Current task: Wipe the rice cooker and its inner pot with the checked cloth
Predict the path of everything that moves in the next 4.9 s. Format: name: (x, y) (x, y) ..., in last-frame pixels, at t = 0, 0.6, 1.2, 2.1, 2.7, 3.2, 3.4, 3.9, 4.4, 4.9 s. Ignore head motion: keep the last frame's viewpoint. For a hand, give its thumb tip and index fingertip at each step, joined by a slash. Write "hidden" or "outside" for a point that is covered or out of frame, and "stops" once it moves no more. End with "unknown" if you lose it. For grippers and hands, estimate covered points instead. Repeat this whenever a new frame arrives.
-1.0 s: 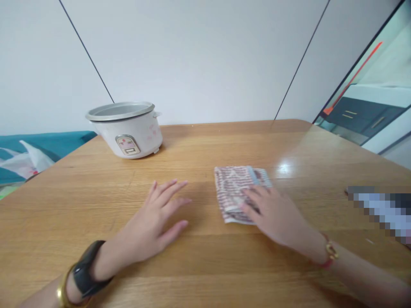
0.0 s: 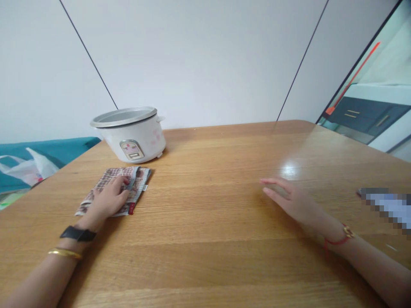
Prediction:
checked cloth: (119, 198) (117, 188) stops
right hand: (265, 190)/(260, 184) (281, 184)/(278, 190) (282, 183)/(280, 190) stops

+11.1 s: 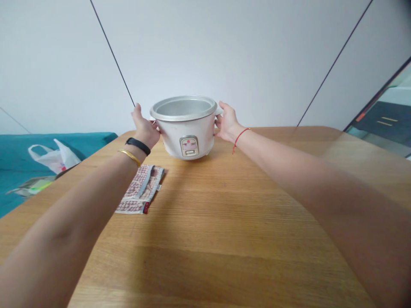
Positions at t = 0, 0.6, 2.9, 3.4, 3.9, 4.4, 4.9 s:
white rice cooker: (187, 134) (242, 144) (253, 128) stops
metal inner pot: (184, 108) (242, 115) hidden (218, 190) (254, 196) (237, 188) (235, 185)
checked cloth: (141, 190) (141, 190) (271, 207) (341, 208) (229, 214) (232, 211) (242, 208)
right hand: (220, 100)/(208, 108) (281, 110)/(273, 112) (257, 228)/(257, 204) (318, 206)/(305, 184) (218, 240)/(208, 207) (229, 243)/(221, 218) (242, 234)/(234, 220)

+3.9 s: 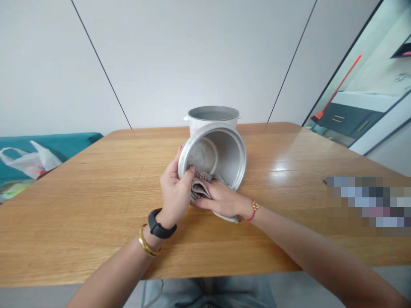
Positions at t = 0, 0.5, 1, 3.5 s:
metal inner pot: (213, 159) (206, 161) (206, 161) (217, 169)
checked cloth: (205, 187) (209, 185) (216, 182) hidden
left hand: (193, 168)/(190, 156) (188, 160)/(175, 147) (186, 165)/(179, 149) (188, 186)/(188, 170)
right hand: (196, 203)/(189, 182) (206, 206)/(200, 191) (215, 200)/(210, 192) unknown

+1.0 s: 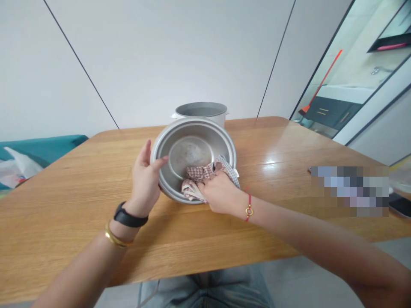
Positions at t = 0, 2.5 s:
metal inner pot: (195, 158) (204, 165)
left hand: (173, 164)/(165, 147) (176, 184)/(175, 169)

